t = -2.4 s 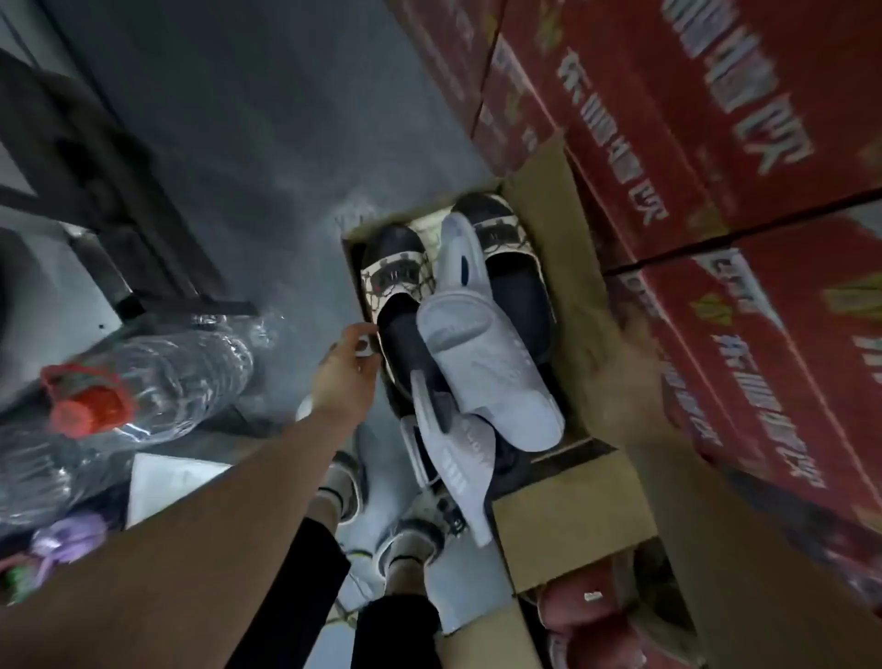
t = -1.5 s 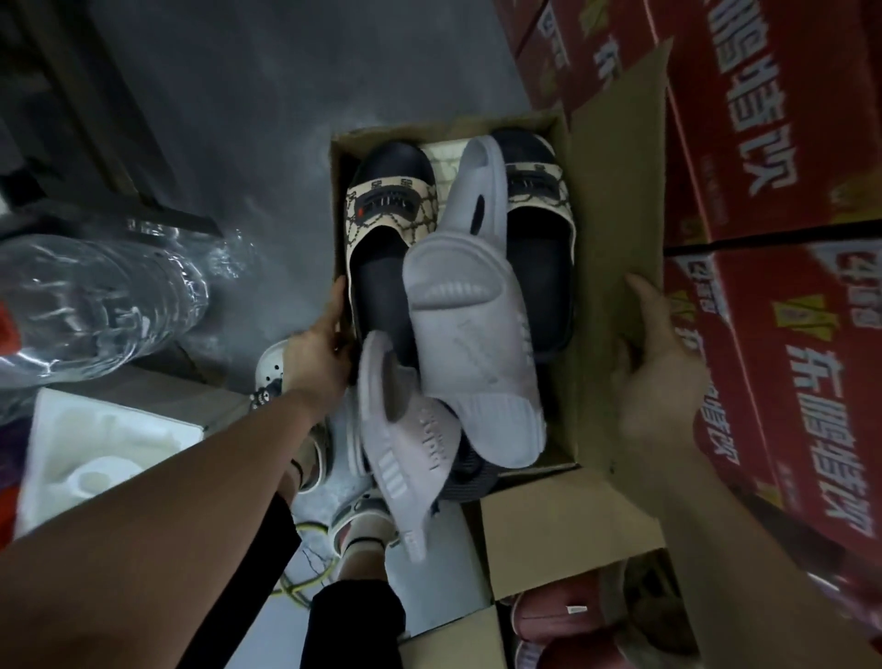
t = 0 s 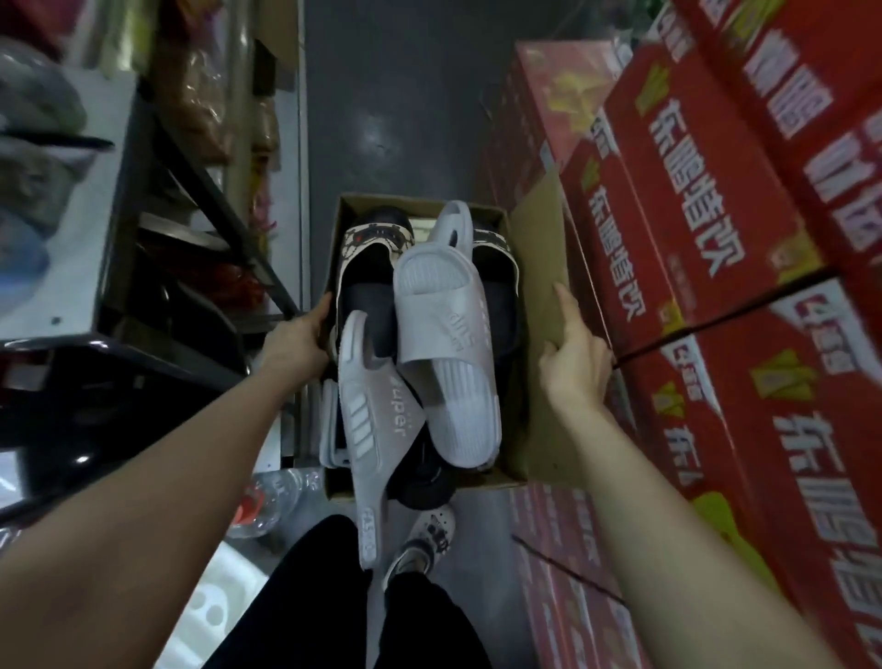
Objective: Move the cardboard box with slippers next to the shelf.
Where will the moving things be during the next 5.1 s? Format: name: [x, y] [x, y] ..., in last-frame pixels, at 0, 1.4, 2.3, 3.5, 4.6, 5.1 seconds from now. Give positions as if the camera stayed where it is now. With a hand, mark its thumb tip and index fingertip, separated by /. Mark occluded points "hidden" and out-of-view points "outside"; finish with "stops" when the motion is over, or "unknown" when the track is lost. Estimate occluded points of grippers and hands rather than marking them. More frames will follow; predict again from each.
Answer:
cardboard box of plastic slides: [434, 345] outside outside outside outside outside
gray slide slipper with 'Super' lettering: [375, 421] [368, 21] outside outside outside outside
gray slide slipper with embossed logo: [446, 348] outside outside outside outside outside
left hand: [331, 345]/[329, 286] outside outside outside outside outside
right hand: [557, 346]/[569, 279] outside outside outside outside outside

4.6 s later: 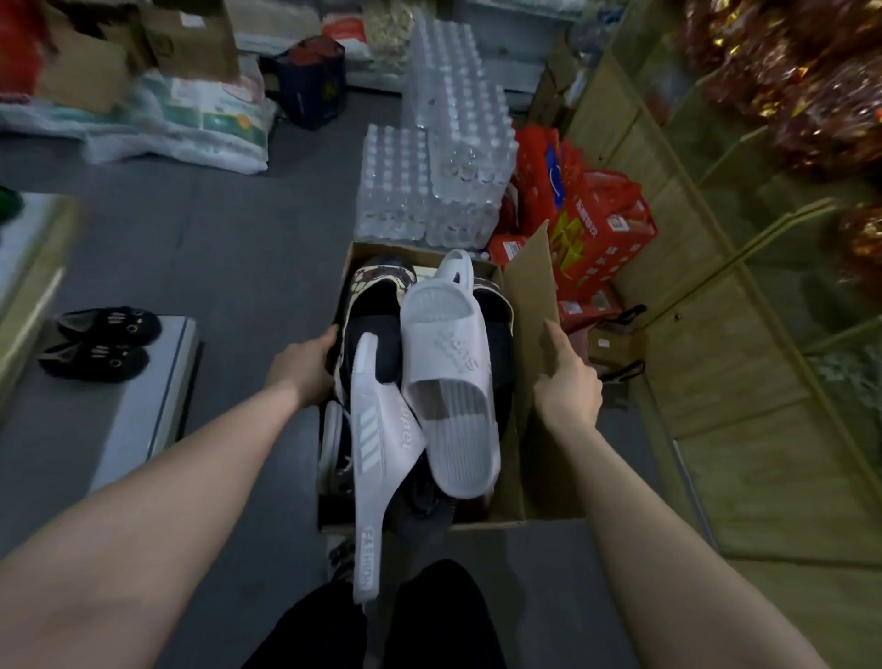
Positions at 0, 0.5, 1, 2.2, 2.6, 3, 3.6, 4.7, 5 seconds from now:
cardboard box of plastic slides: [434, 386] [451, 321] [447, 326] [460, 373] [460, 373] [460, 373] hidden hidden hidden
gray slide slipper with 'Super' lettering: [382, 448] [403, 391] [389, 405] [416, 393] [416, 393] [416, 393] hidden hidden hidden
gray slide slipper with embossed logo: [449, 382] [463, 326] [448, 336] [480, 354] [480, 354] [480, 354] hidden hidden hidden
left hand: [337, 378]/[338, 321] [382, 321]/[377, 281] [376, 338]/[374, 299] [307, 347]/[292, 310] outside/[190, 639] unknown
right hand: [550, 384]/[555, 319] [541, 321]/[546, 275] [536, 331]/[539, 283] [356, 314]/[326, 275] [287, 563]/[219, 548] outside unknown

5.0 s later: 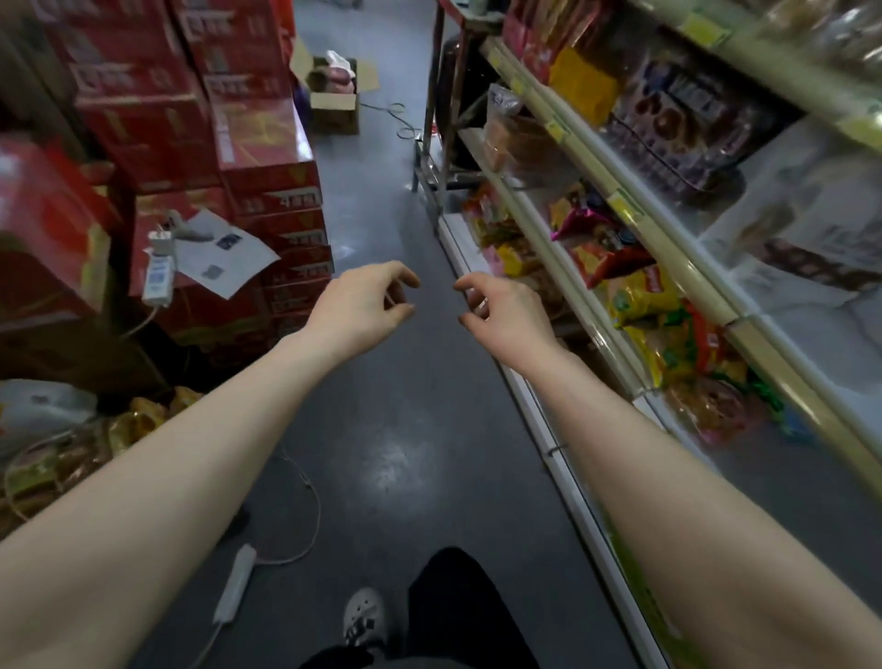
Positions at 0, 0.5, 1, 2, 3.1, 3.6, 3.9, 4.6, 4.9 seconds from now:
left hand: [414, 306]/[416, 286] [398, 127]/[400, 117] [378, 33]/[380, 26] outside outside outside outside [363, 54]/[358, 59] [373, 74]/[367, 79]
right hand: [463, 318]/[456, 289] [433, 142]/[427, 127] [403, 39]/[398, 29] outside outside outside outside [354, 47]/[351, 51] [359, 67]/[357, 72]

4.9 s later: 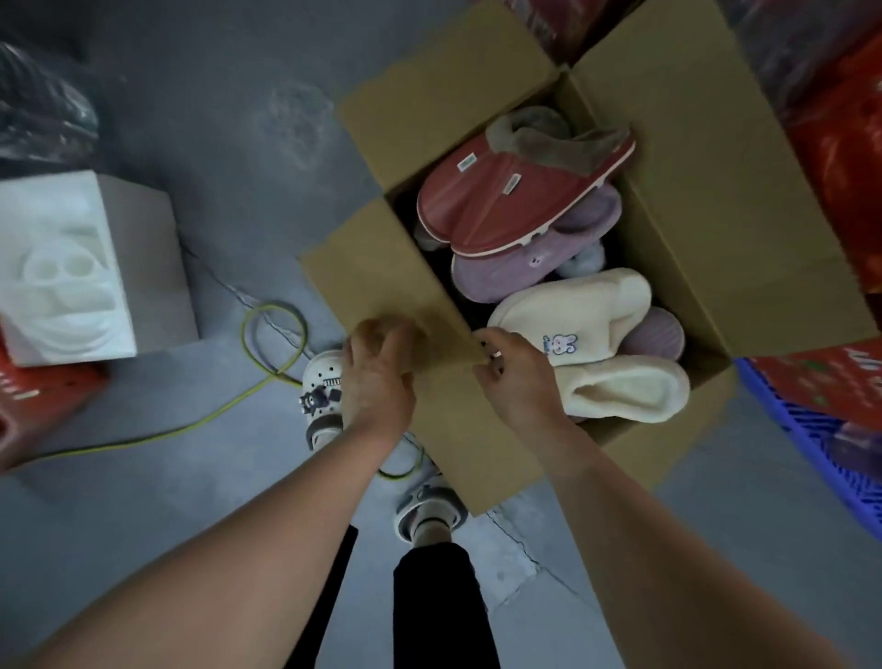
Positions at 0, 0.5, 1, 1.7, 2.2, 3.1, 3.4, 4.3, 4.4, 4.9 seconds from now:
cardboard box of plush slippers: [551, 269] [553, 263] [551, 268] [520, 295] [403, 294] hidden hidden hidden hidden hidden
left hand: [405, 376]/[404, 323] [443, 361]/[423, 289] [552, 290]/[526, 223] [418, 370]/[381, 278] outside unknown
right hand: [479, 370]/[472, 337] [524, 343]/[516, 307] [722, 226]/[771, 160] [722, 249]/[687, 217] [777, 275]/[718, 142] unknown

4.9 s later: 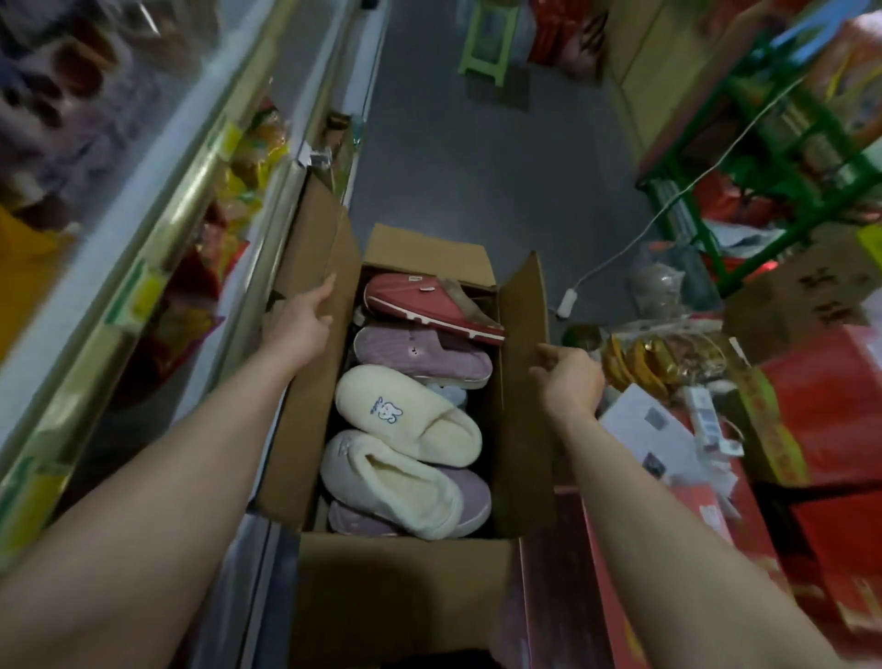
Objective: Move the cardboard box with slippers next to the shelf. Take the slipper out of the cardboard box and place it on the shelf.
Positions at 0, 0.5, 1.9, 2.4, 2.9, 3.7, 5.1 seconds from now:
cardboard box of plush slippers: [413, 421] [453, 225] outside outside outside [517, 45] [516, 1]
left hand: [328, 313]/[331, 269] [386, 139]/[383, 112] outside outside outside [488, 49]/[488, 38] outside
right hand: [537, 367]/[546, 346] [537, 172]/[540, 161] outside outside outside [544, 47]/[541, 52] outside

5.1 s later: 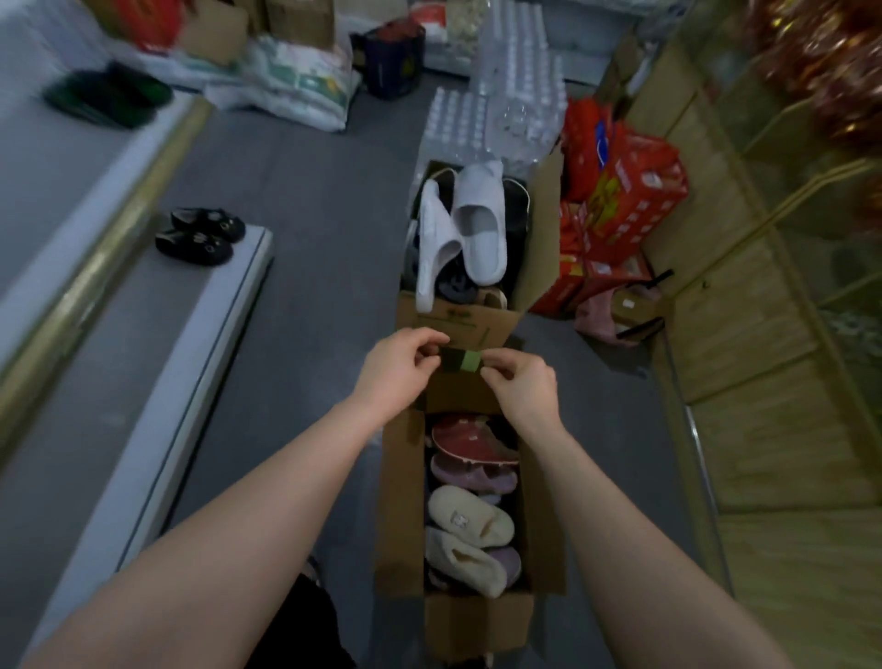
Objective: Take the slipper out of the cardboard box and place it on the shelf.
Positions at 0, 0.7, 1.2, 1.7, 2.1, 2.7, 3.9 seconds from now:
gray slide slipper with 'Super' lettering: [436, 241] [436, 241] [435, 244] [428, 244] [439, 227] [436, 237] [488, 243]
left hand: [436, 356]/[449, 337] [381, 233]/[396, 220] [423, 181]/[431, 171] [437, 175]/[442, 171] [462, 173]/[481, 167] [466, 181]/[464, 188] [430, 192]/[436, 191]
right hand: [488, 368]/[483, 353] [437, 239]/[439, 232] [458, 229]/[468, 243] [442, 228]/[446, 234] [448, 209]/[455, 232] [446, 229]/[460, 230] [448, 236]/[455, 253]

